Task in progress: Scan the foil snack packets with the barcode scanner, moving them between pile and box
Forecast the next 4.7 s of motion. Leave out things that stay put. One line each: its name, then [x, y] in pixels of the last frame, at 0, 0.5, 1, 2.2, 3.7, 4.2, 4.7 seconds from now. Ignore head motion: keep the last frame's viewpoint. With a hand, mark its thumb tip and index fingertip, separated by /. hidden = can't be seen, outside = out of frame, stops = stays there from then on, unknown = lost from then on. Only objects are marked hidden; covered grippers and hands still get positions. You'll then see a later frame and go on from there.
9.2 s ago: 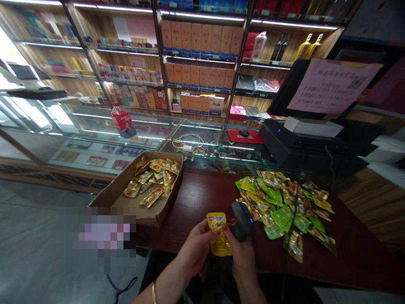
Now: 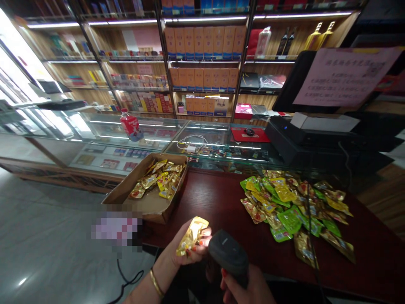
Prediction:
black barcode scanner: [229, 254] [234, 250] [236, 254] [230, 257] hidden hidden [230, 237]
gold foil snack packet: [192, 236] [199, 232] [198, 229] [195, 223] hidden hidden hidden
gold foil snack packet: hidden hidden hidden hidden hidden [157, 174] [189, 193]
left hand: [201, 221]/[202, 234] [203, 223]/[207, 226] [196, 224]/[206, 223] [196, 216]/[197, 217] [195, 162]/[197, 158] [168, 176]/[166, 177] [189, 197]/[190, 191]
right hand: [219, 267]/[223, 286] [227, 260]/[227, 263] [227, 266]/[228, 258] [230, 274]/[225, 261] unknown

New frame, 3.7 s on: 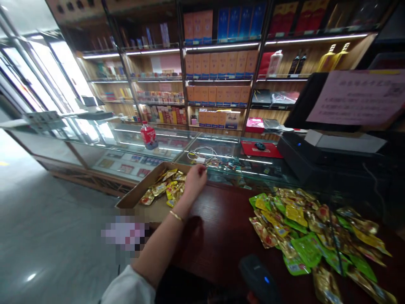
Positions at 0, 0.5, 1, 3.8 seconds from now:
gold foil snack packet: hidden [169, 182] [198, 204] hidden
left hand: [205, 173]/[208, 170] [179, 185]/[177, 186] [197, 209]/[199, 202] [203, 227]/[201, 223]

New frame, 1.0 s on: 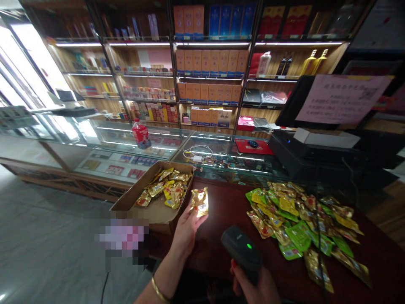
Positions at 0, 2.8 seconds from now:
left hand: [200, 206]/[200, 200] [206, 223]/[204, 219]
right hand: [234, 260]/[233, 279] [238, 263]/[241, 288]

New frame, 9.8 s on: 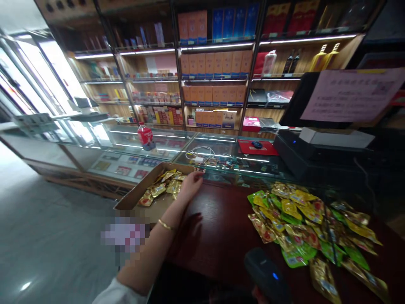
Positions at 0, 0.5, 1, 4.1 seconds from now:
left hand: [203, 180]/[205, 175] [184, 192]/[182, 188] [201, 208]/[200, 207] [167, 183]/[169, 180]

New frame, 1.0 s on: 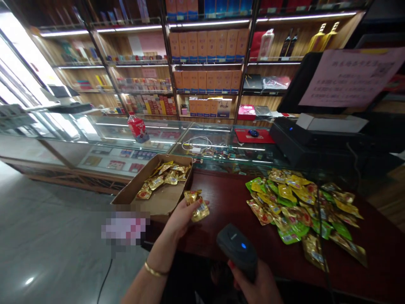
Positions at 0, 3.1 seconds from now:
left hand: [201, 199]/[200, 197] [164, 175]/[167, 172]

